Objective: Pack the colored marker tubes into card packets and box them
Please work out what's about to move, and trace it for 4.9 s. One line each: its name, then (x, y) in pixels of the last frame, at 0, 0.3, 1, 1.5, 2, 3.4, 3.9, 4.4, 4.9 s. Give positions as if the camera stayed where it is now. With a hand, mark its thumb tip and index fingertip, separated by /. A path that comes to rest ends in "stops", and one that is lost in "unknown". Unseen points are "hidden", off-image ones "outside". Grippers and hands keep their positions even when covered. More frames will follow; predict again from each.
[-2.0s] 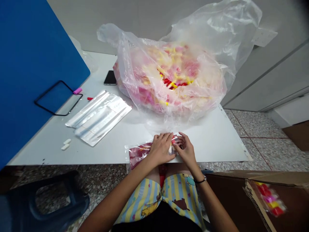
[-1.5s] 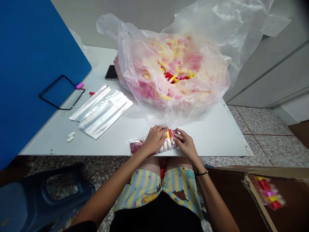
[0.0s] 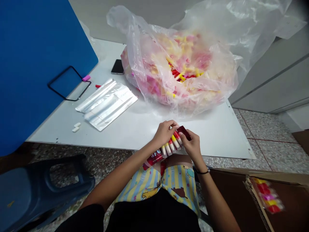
maroon card packet in clear sleeve with markers: (166, 148) (164, 146) (172, 137) (171, 139) (169, 146) (166, 140) (165, 140) stops
left hand: (178, 127)/(179, 130) (176, 126)/(176, 132) (172, 147)/(172, 133) (175, 150)/(174, 129) (173, 148)/(173, 135) (159, 147)/(168, 132) (163, 149)/(164, 133) (175, 153)/(178, 130) (180, 149)/(182, 129)
right hand: (180, 133)/(180, 137) (177, 133)/(179, 137) (179, 135)/(176, 133) (176, 133)/(173, 129) (185, 128)/(185, 122) (181, 136)/(181, 134) (185, 134)/(186, 135) (186, 136)/(190, 135) (182, 135)/(184, 129)

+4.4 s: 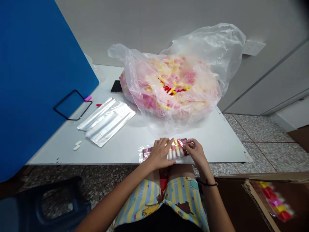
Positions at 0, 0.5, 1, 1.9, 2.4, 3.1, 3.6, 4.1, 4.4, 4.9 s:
maroon card packet in clear sleeve with markers: (165, 151) (163, 152) (170, 155) (168, 149) (158, 142) (158, 140) (159, 142) (160, 142) (159, 145) (156, 149)
yellow and white marker tube: hidden hidden hidden hidden hidden hidden (192, 88) (197, 140) (201, 140) (184, 139)
red and white marker tube: hidden hidden hidden hidden hidden hidden (182, 86) (189, 138) stops
left hand: (175, 163)/(175, 140) (180, 158)/(179, 138) (186, 135)/(183, 139) (187, 145)/(186, 135) (174, 149)/(176, 131) (160, 131)/(166, 129) (146, 126)/(157, 128) (180, 149)/(183, 143) (180, 150)/(178, 132) (177, 157)/(175, 135)
right hand: (183, 144)/(187, 143) (180, 144)/(182, 138) (188, 142)/(189, 137) (193, 141)/(192, 136) (173, 94)/(166, 92) (170, 92)/(170, 93) (187, 90)/(185, 90) (195, 140)/(193, 137) (198, 140)/(199, 135) (185, 138)/(186, 134)

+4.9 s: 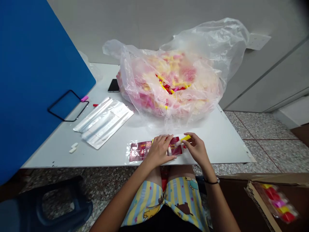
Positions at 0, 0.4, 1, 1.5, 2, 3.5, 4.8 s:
yellow and white marker tube: (183, 140) (177, 145) (174, 144) (172, 146) (172, 145) (169, 144) hidden
red and white marker tube: (185, 144) (185, 144) (185, 144) (185, 144) (191, 139) hidden (192, 145)
left hand: (176, 158)/(175, 136) (174, 159)/(174, 137) (175, 157)/(175, 137) (172, 152)/(176, 135) (176, 147)/(175, 135) (174, 133)/(171, 138) (170, 156)/(171, 154)
right hand: (184, 140)/(185, 135) (178, 143)/(177, 138) (174, 143)/(173, 137) (173, 147)/(175, 136) (186, 138)/(186, 136) (170, 143)/(174, 134) unknown

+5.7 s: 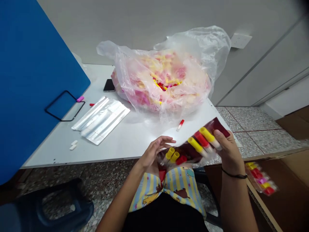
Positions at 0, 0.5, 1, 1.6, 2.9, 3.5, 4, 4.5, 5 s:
maroon card packet in clear sleeve with markers: (225, 152) (180, 156) (172, 142) (154, 146) (209, 114) (151, 136) (162, 138) (146, 144) (147, 146)
yellow and white marker tube: hidden (196, 136) (192, 134) hidden (211, 110) (171, 120) (150, 125) (133, 138) (133, 139)
left hand: (162, 140)/(173, 142) (149, 153)/(169, 151) (132, 153)/(155, 142) (156, 132)/(145, 116) (142, 155)/(142, 141) (166, 148)/(165, 141) (178, 164)/(176, 160) (162, 154)/(165, 157) (151, 147)/(153, 141)

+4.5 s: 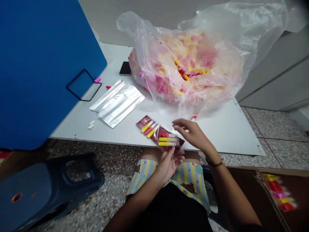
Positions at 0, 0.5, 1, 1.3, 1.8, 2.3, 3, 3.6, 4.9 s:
maroon card packet in clear sleeve with markers: (160, 134) (161, 136) (161, 136) (160, 137) (160, 138) (162, 140) (167, 144) (166, 144) (172, 144)
left hand: (177, 148)/(179, 151) (165, 138)/(168, 133) (164, 138)/(165, 139) (159, 140)/(166, 137) (161, 139)/(164, 142) (163, 141)/(164, 142) (170, 140)/(171, 133) (170, 130)/(170, 121) (168, 130)/(165, 124)
right hand: (174, 127)/(171, 124) (180, 149)/(178, 139) (182, 141)/(181, 141) (184, 144)/(181, 140) (165, 149)/(178, 134) (175, 149)/(182, 143) (180, 135)/(178, 131) (174, 138)/(175, 128) (178, 137)/(180, 129)

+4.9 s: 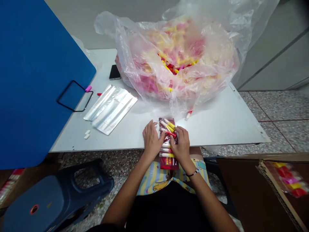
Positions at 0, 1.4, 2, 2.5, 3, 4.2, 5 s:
maroon card packet in clear sleeve with markers: (168, 144) (164, 142) (157, 135) (156, 135) (154, 134) (150, 135) (151, 136)
left hand: (163, 130)/(159, 125) (170, 144)/(161, 128) (165, 143)/(163, 126) (164, 136)/(167, 127) (167, 130)/(164, 126) (139, 137)/(134, 128) (152, 145)/(155, 142)
right hand: (173, 136)/(174, 128) (168, 122)/(169, 122) (177, 125)/(178, 124) (178, 125)/(177, 124) (174, 123)/(173, 123) (161, 137)/(164, 127) (160, 139)/(159, 128)

